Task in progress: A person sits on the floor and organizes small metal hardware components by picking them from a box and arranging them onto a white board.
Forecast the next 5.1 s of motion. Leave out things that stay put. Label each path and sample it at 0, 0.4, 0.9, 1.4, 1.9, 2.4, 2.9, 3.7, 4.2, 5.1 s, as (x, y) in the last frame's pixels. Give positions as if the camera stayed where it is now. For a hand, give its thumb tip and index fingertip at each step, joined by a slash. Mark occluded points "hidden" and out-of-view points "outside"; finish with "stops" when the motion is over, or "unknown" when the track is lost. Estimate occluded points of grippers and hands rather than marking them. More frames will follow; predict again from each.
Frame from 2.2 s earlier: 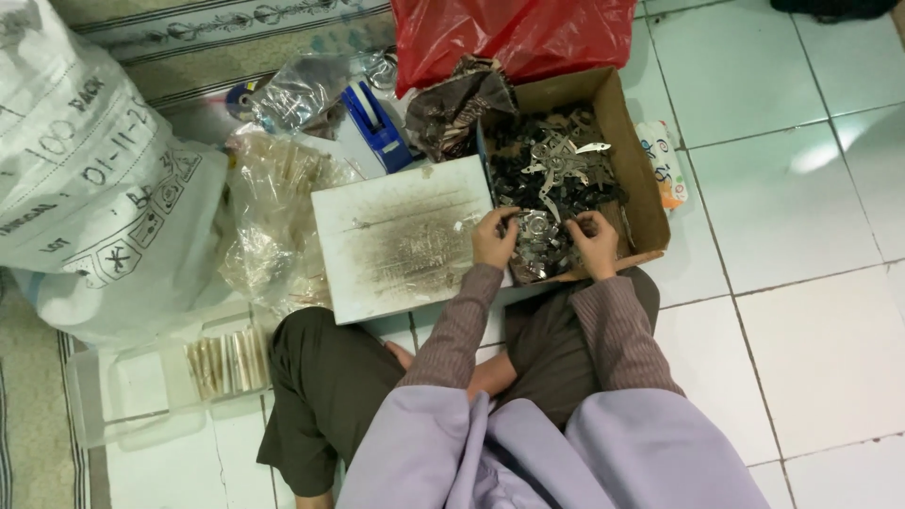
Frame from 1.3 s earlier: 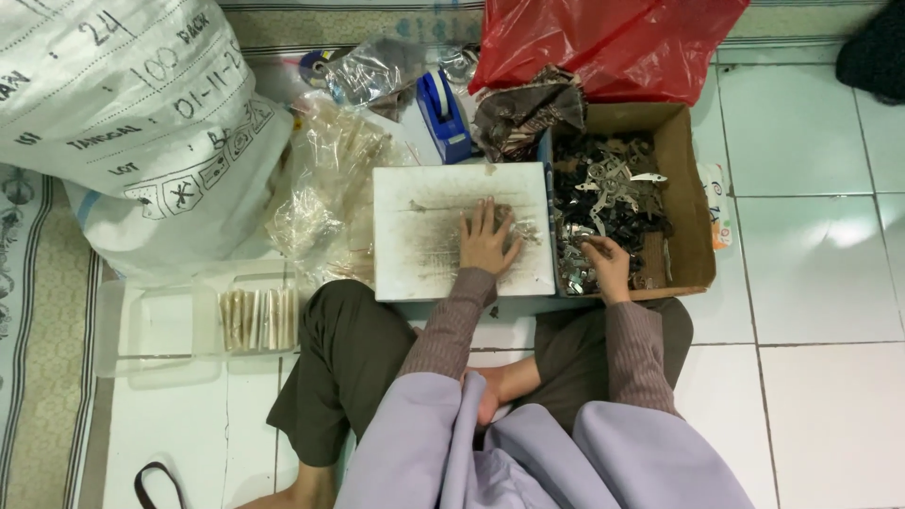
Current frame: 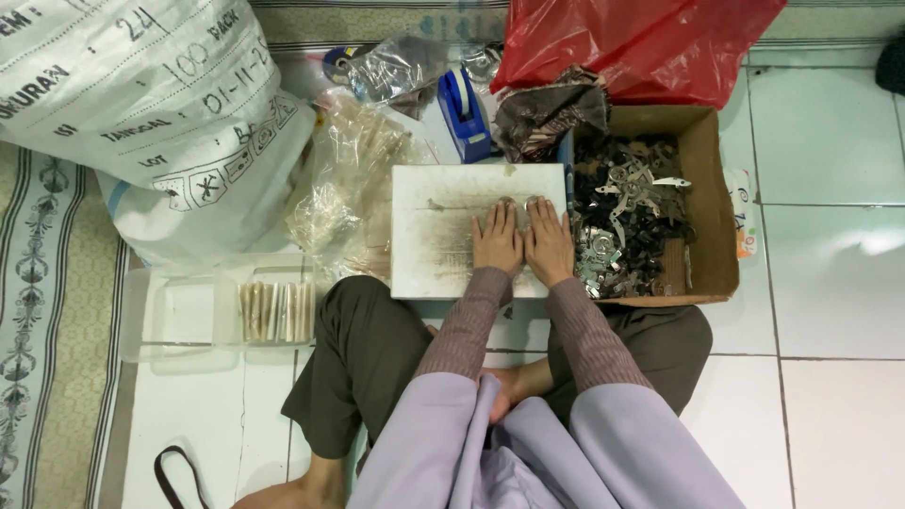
round silver metal disc: hidden hidden hidden hidden hidden (572, 235) (469, 211) (472, 206) stops
left hand: (517, 229)/(513, 204) (517, 223)/(506, 195) (616, 252)/(622, 228) (594, 261)/(597, 241) (605, 251)/(613, 235) (590, 229)/(586, 226) (477, 217)/(472, 209) (504, 238)/(498, 207) (506, 240)/(500, 207) (506, 237)/(492, 205)
right hand: (528, 227)/(529, 200) (565, 218)/(580, 196) (621, 246)/(621, 238) (604, 263)/(607, 243) (607, 256)/(609, 244) (610, 235)/(612, 224) (485, 247)/(498, 216) (503, 243)/(519, 209) (502, 243)/(512, 210) (501, 242)/(510, 208)

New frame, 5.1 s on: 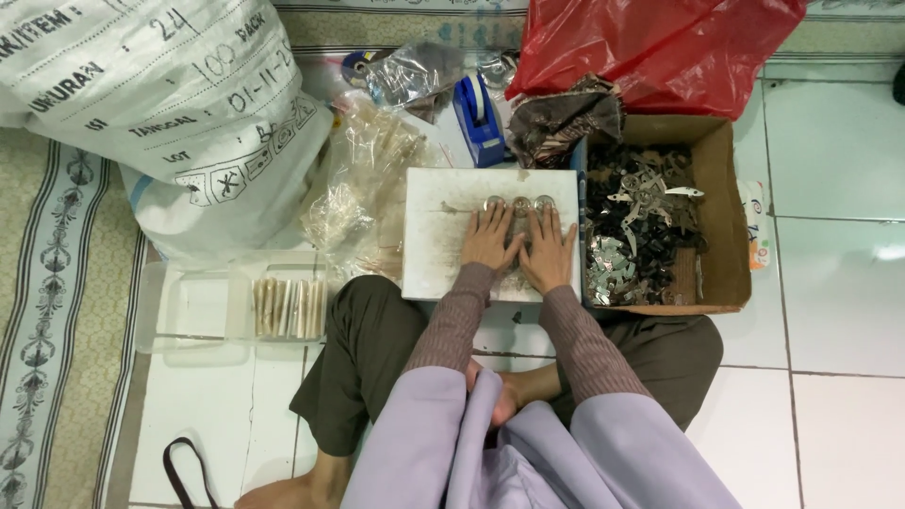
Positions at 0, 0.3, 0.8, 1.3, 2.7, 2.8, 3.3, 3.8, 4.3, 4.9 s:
left hand: (525, 236)/(512, 204) (523, 235)/(506, 197) (620, 284)/(619, 285) (601, 284)/(598, 277) (602, 277)/(605, 242) (602, 271)/(605, 243) (604, 250)/(607, 233) (609, 241)/(623, 221) (592, 277)/(607, 241) (602, 286)/(592, 278)
right hand: (520, 241)/(529, 209) (526, 238)/(546, 203) (630, 278)/(627, 267) (630, 295)/(632, 275) (619, 285)/(632, 245) (620, 283)/(631, 252) (650, 253)/(656, 252) (616, 273)/(619, 267) (607, 289)/(611, 274) (628, 256)/(633, 264)

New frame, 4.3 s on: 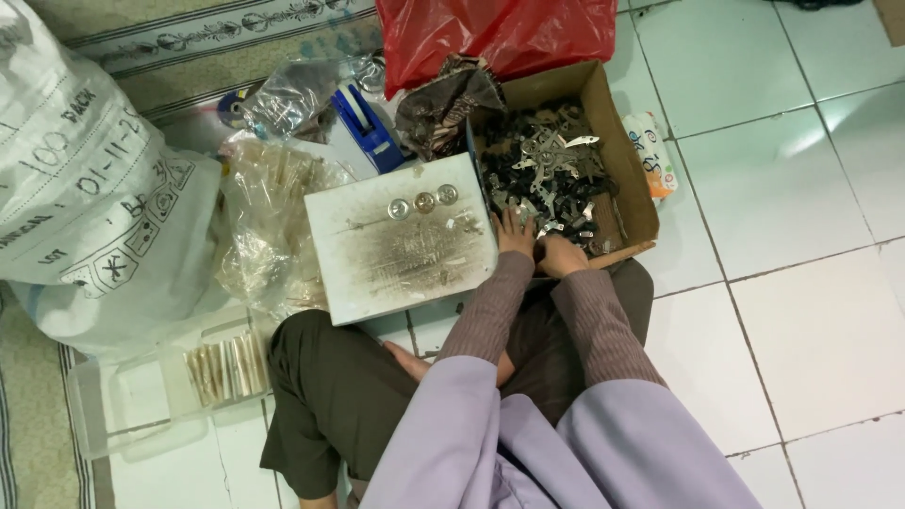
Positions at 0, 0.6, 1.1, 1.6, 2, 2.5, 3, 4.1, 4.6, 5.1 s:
left hand: (526, 255)/(530, 217) (537, 262)/(527, 255) (521, 242)/(523, 234) (535, 246)/(533, 242) (526, 255)/(519, 262) (527, 244)/(525, 218) (535, 274)/(528, 280) (538, 219)/(521, 212) (527, 177)/(520, 149) (532, 202)/(532, 177)
right hand: (539, 264)/(541, 248) (547, 229)/(555, 234) (542, 264)/(542, 247) (546, 245)/(545, 239) (540, 265)/(537, 247) (584, 218)/(588, 205) (551, 263)/(560, 264) (536, 192)/(549, 171) (560, 195)/(561, 186) (536, 186)/(540, 163)

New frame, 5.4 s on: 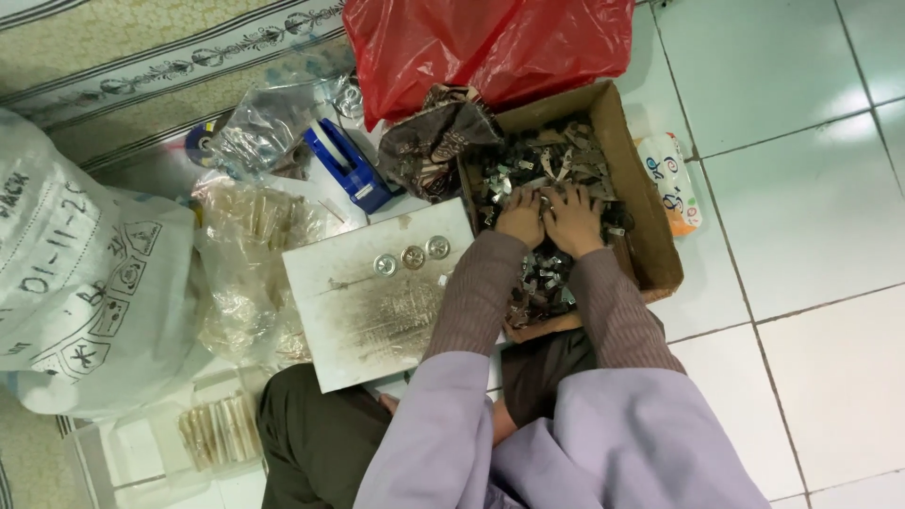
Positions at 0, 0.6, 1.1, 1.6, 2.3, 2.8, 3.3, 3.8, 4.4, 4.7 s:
round silver metal disc: hidden (554, 229) (554, 229) (549, 221) (482, 238) (443, 231) (436, 227) (430, 223) stops
left hand: (540, 218)/(538, 192) (549, 253)/(540, 225) (533, 222)/(524, 214) (547, 215)/(539, 211) (476, 239)/(469, 227) (430, 256)/(416, 230) (438, 258)/(429, 228) (434, 258)/(421, 227) (536, 240)/(538, 214) (533, 235)/(536, 230)
right hand: (545, 209)/(546, 190) (556, 247)/(564, 221) (568, 243)/(579, 237) (555, 231)/(565, 216) (491, 234)/(491, 226) (446, 228)/(445, 220) (444, 244)/(438, 219) (482, 233)/(478, 211) (552, 243)/(543, 213) (550, 236)/(546, 224)

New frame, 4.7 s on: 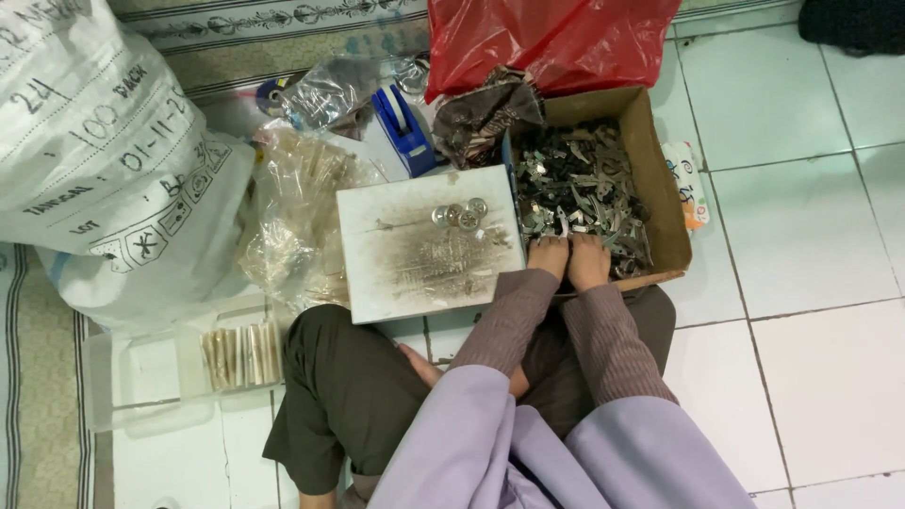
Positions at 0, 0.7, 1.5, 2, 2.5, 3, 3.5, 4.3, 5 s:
round silver metal disc: hidden (568, 237) (447, 225) (447, 218) stops
round silver metal disc: hidden hidden hidden hidden hidden hidden (578, 235) (579, 231) (452, 205)
left hand: (556, 248)/(559, 244) (570, 232)/(569, 226) (452, 241)/(439, 218) (455, 236)/(449, 215) (531, 220)/(527, 205) (564, 267)/(563, 239) (557, 250)/(554, 239) (572, 237)/(571, 222) (448, 210)/(448, 203)
right hand: (573, 248)/(570, 238) (579, 234)/(578, 227) (460, 218)/(464, 213) (459, 215)/(462, 211) (588, 234)/(596, 228) (586, 262)/(604, 243) (580, 258)/(595, 243) (586, 233)/(589, 225) (466, 224)/(468, 200)

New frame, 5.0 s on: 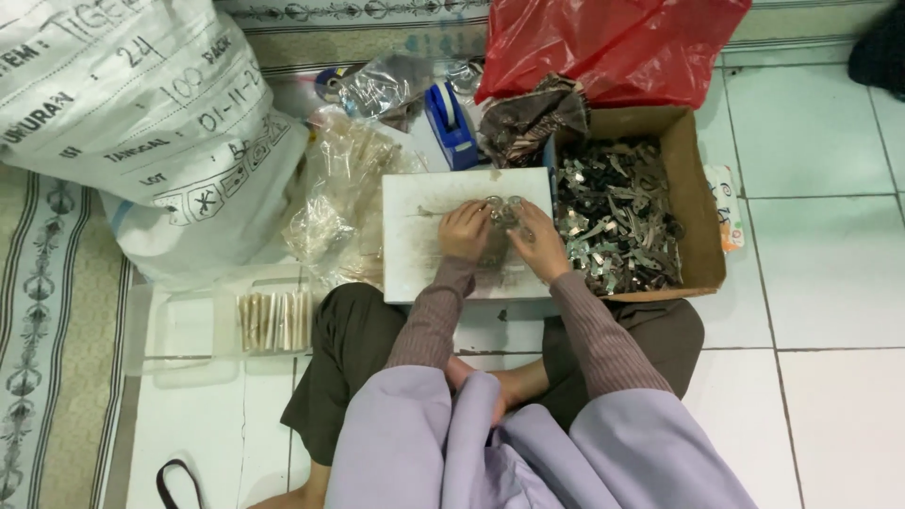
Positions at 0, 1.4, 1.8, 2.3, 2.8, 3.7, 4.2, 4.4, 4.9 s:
round silver metal disc: (495, 208) (476, 211) stops
round silver metal disc: hidden hidden hidden hidden hidden hidden (601, 250) (605, 247) (552, 231)
left hand: (490, 213)/(491, 206) (595, 253)/(599, 241) (576, 279)/(580, 264) (569, 278)/(580, 265) (582, 233)/(571, 215) (582, 270)/(588, 253) (603, 259)/(599, 240) (606, 250)/(606, 235) (555, 235)/(548, 227)
right hand: (508, 228)/(512, 205) (615, 254)/(620, 242) (601, 285)/(614, 258) (607, 274)/(616, 254) (626, 240)/(624, 239) (660, 245)/(665, 241) (608, 251)/(610, 247) (610, 250)/(610, 246) (560, 241)/(567, 222)

